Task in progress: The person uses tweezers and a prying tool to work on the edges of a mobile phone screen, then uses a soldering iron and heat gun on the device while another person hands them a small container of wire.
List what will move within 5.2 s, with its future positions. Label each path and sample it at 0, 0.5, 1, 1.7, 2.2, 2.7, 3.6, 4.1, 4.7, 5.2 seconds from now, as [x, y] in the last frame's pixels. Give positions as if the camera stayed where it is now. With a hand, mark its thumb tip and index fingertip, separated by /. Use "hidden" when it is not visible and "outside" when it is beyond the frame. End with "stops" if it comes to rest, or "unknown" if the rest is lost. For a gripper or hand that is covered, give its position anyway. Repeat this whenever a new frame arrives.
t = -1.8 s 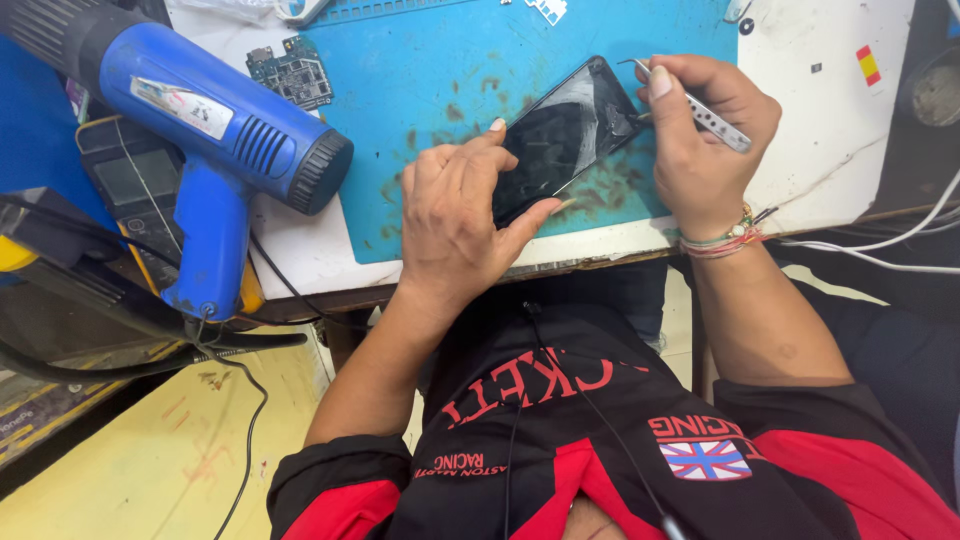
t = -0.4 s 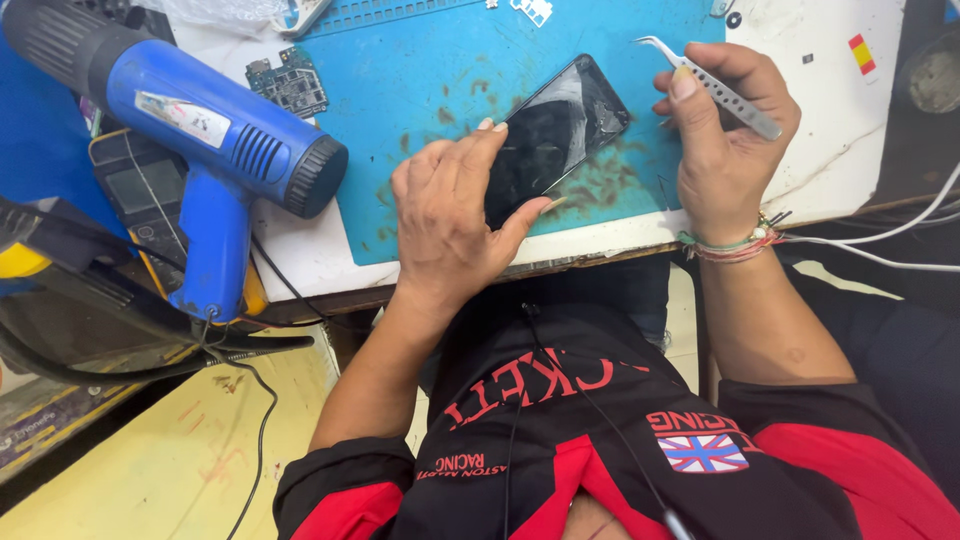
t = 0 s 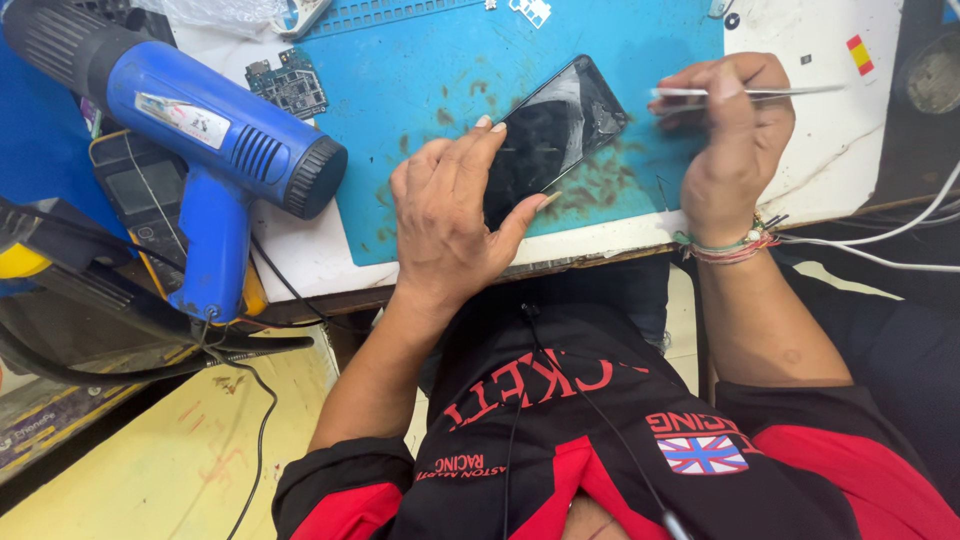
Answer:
silver metal tweezers: [746, 94] [678, 68] [642, 102] [644, 93] [642, 94] [644, 94] [644, 95] [642, 94] stops
left hand: [540, 200]/[497, 126] [536, 198]/[493, 124] [538, 202]/[498, 151] [542, 199]/[498, 161] [538, 202]/[499, 167] [539, 201]/[497, 166] [539, 201]/[498, 168] stops
right hand: [726, 76]/[708, 81] [659, 82]/[672, 78] [606, 138]/[646, 92] [606, 129]/[645, 85] [604, 127]/[646, 90] [610, 123]/[648, 90] [614, 126]/[654, 85] [612, 119]/[648, 83] [603, 126]/[647, 78] [602, 122]/[642, 86]

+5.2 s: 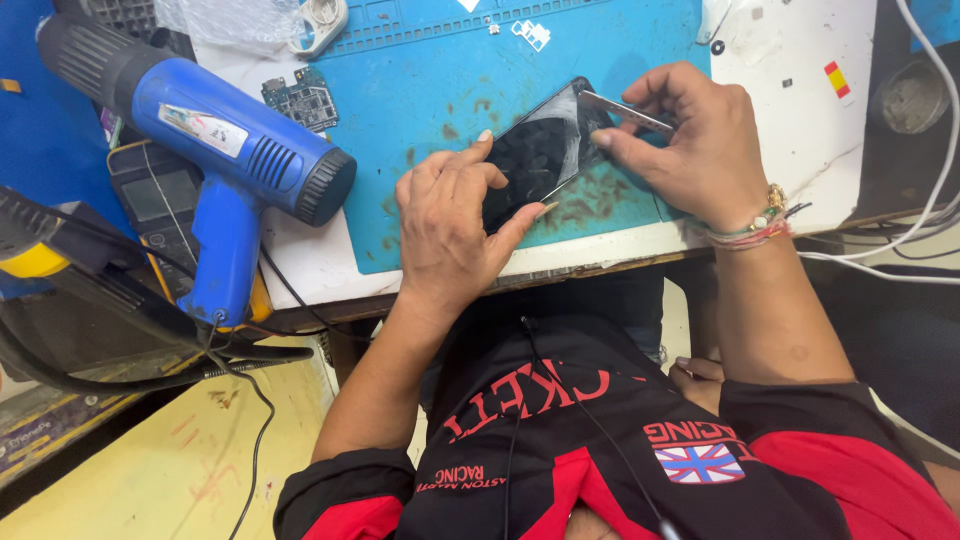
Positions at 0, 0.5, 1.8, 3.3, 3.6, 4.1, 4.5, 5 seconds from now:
silver metal tweezers: [631, 114] [629, 111] [627, 106] [630, 107] [631, 109] [636, 113] [652, 59] [652, 59]
right hand: [599, 136]/[636, 103] [596, 144]/[638, 93] [597, 136]/[641, 95] [607, 144]/[647, 98] [609, 141]/[648, 96] [627, 131]/[655, 100] [661, 98]/[667, 69] [603, 155]/[621, 123]

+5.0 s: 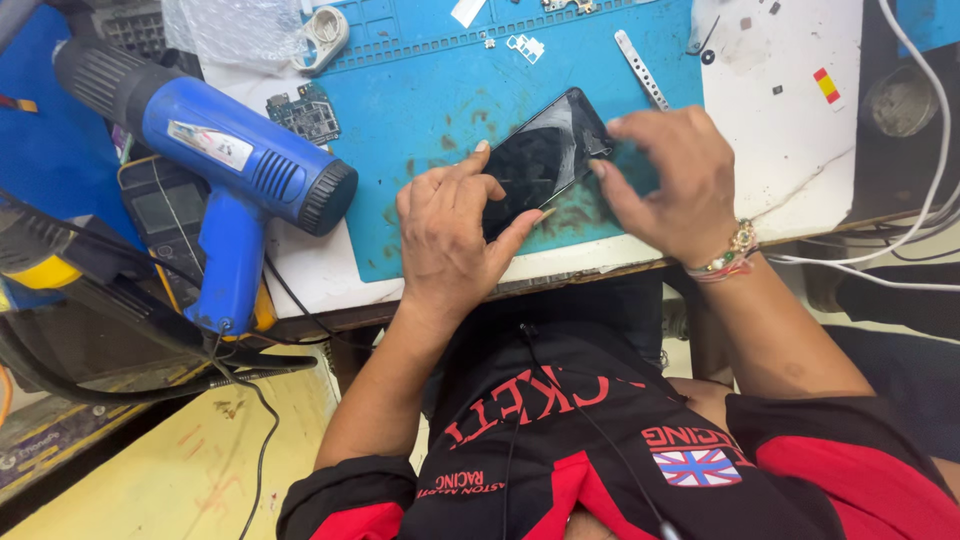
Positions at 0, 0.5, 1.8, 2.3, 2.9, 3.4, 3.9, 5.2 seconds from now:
silver metal tweezers: [643, 72] [628, 74] [609, 88] stops
right hand: [599, 166]/[615, 135] [590, 155]/[615, 115] [601, 156]/[614, 104] [602, 154]/[608, 100] [597, 156]/[607, 100] [602, 153]/[611, 91] [610, 144]/[619, 91] [622, 131]/[631, 99]

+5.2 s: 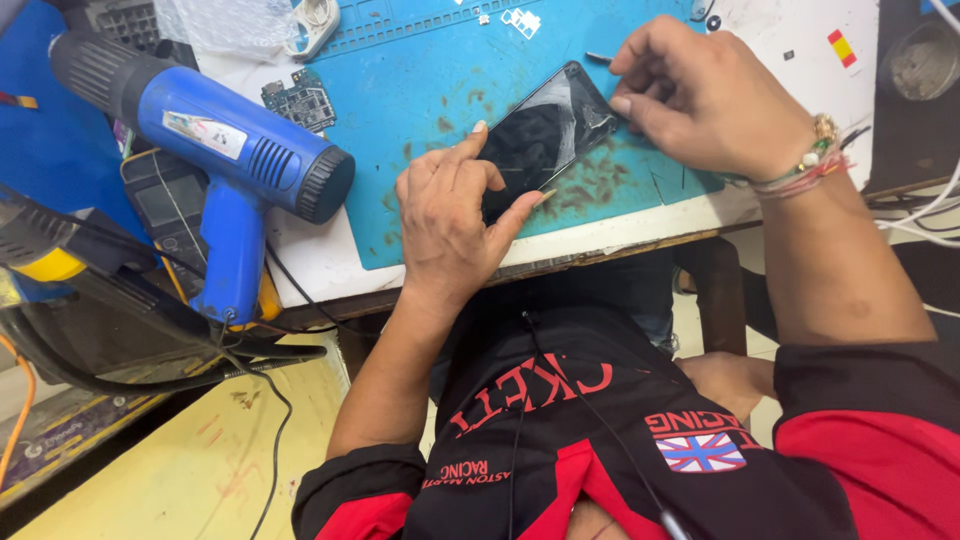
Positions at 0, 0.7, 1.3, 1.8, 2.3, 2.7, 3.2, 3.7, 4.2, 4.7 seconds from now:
silver metal tweezers: [603, 60] [603, 60] [603, 60] [603, 60] [603, 60] [603, 60] [603, 60] [631, 73] [642, 70] [642, 70]
right hand: [618, 105]/[627, 71] [635, 138]/[627, 131] [632, 125]/[630, 115] [620, 132]/[615, 123] [617, 130]/[639, 134] [625, 130]/[663, 127] [638, 130]/[673, 132] [657, 59]/[667, 59] [608, 150]/[587, 131] [606, 154]/[595, 138]

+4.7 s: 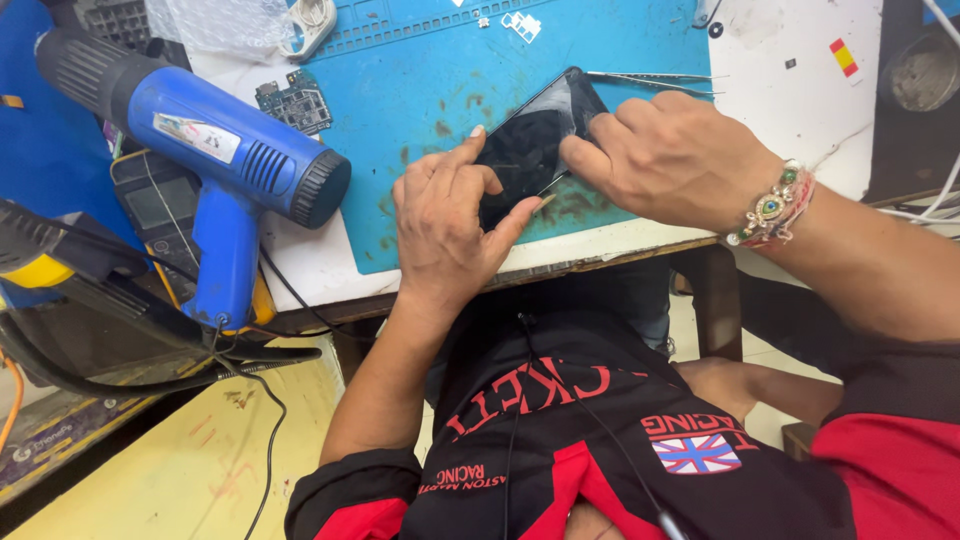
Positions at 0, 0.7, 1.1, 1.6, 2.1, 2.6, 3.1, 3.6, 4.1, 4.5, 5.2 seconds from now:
silver metal tweezers: [650, 79] [650, 79] [650, 79] [614, 71] [635, 59] [639, 50] [741, 46] [674, 63] [654, 55] stops
left hand: [533, 206]/[491, 193] [534, 206]/[491, 206] [532, 203]/[492, 199] [532, 204]/[493, 195] [531, 203]/[492, 194] [531, 202]/[494, 175] [529, 201]/[492, 167] stops
right hand: [608, 158]/[596, 143] [632, 190]/[633, 177] [680, 78]/[665, 57] [591, 129]/[629, 94] [662, 68]/[663, 45] [651, 71]/[657, 60] [710, 47]/[699, 58] [627, 64]/[629, 45] [609, 55]/[610, 47] [602, 65]/[604, 56] [602, 61]/[609, 51]

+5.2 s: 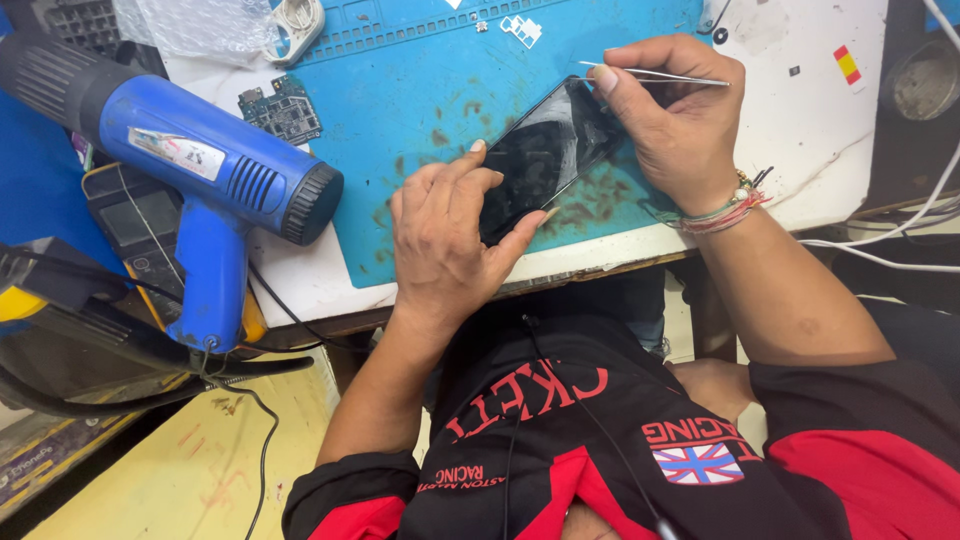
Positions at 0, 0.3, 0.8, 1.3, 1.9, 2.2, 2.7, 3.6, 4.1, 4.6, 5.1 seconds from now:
silver metal tweezers: [657, 75] [663, 74] [664, 77] [669, 80] [678, 85] [680, 94] [677, 92] [677, 90] [674, 88] [676, 93] [668, 87]
right hand: [602, 74]/[609, 64] [610, 67]/[617, 65] [616, 69]/[623, 73] [619, 71]/[627, 78] [625, 75]/[634, 84] [631, 81]/[638, 91] [628, 81]/[635, 90] [628, 80]/[635, 86] [624, 80]/[631, 88] stops

